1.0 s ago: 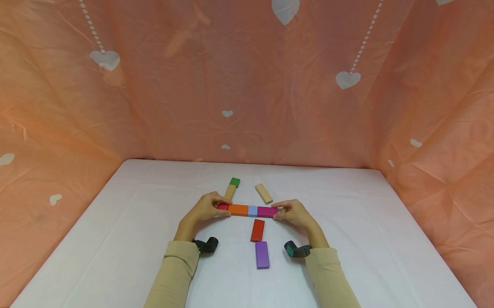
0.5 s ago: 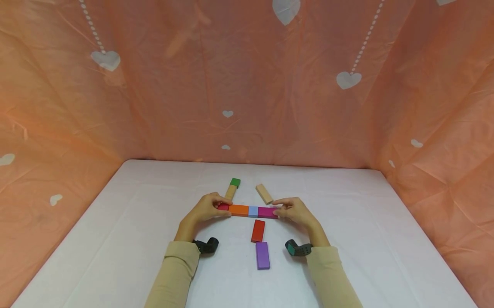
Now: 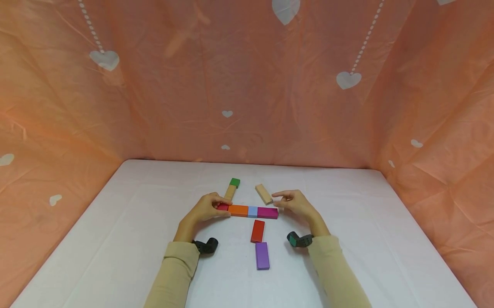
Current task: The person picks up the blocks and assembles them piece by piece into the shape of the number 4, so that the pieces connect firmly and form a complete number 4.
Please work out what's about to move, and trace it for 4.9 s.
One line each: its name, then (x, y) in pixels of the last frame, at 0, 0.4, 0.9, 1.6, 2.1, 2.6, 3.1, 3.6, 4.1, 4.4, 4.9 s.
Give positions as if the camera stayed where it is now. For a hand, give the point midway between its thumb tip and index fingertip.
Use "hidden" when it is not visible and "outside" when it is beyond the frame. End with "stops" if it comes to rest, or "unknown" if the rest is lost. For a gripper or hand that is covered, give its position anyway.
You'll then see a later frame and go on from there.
right hand: (271, 200) (268, 196) (265, 192) (261, 188) stops

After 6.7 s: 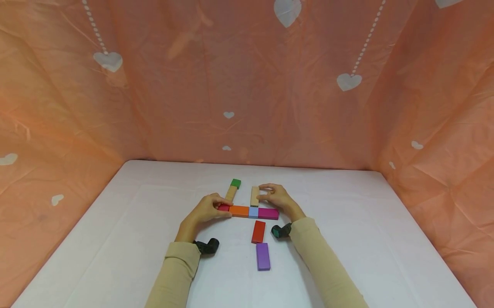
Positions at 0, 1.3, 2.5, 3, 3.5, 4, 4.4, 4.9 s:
right hand: (255, 192) (255, 193) (257, 194) (259, 200) (258, 207) (258, 215) (256, 220) (254, 227)

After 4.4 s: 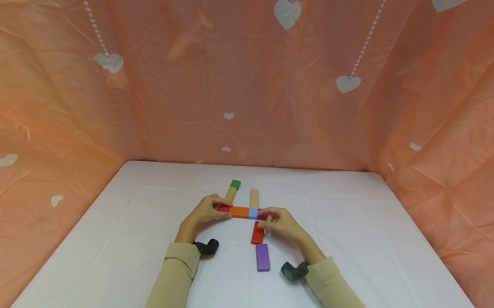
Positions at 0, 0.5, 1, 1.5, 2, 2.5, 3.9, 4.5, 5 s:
right hand: (255, 221) (253, 227) (253, 232) (252, 233) (252, 232) stops

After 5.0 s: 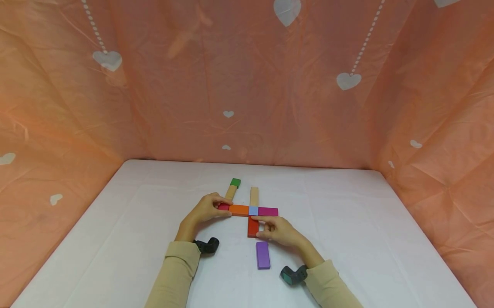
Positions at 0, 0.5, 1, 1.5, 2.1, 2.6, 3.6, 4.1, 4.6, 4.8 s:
right hand: (250, 228) (250, 227) (251, 228) (254, 233) (257, 240) (260, 251) (260, 257) (259, 256) stops

